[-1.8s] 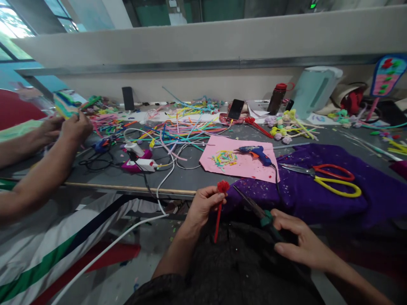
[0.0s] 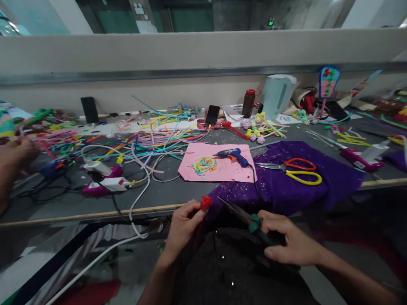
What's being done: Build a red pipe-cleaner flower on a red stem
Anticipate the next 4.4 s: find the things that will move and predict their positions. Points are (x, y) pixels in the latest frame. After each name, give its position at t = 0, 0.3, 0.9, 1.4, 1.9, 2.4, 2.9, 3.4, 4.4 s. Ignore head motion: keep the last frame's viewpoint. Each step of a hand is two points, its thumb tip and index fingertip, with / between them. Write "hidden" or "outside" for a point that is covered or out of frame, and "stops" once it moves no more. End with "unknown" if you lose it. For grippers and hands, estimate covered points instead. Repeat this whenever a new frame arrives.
red pipe-cleaner flower with stem: (205, 204) (207, 204) (209, 199) (209, 200) (204, 205) (202, 146) (203, 131) (205, 136) (231, 142)
green-handled long-nose pliers: (252, 222) (262, 209) (281, 160) (285, 151) stops
left hand: (206, 211)/(208, 214) (206, 211)/(208, 214) (209, 206)/(211, 208) (210, 201)/(212, 201) (207, 207)/(207, 208) (203, 147)/(203, 148) (204, 126)/(205, 129) (206, 132)/(208, 135) (185, 194)/(187, 192)
right hand: (266, 252)/(273, 246) (274, 237)/(280, 232) (289, 183)/(292, 179) (293, 155)/(292, 153) unknown

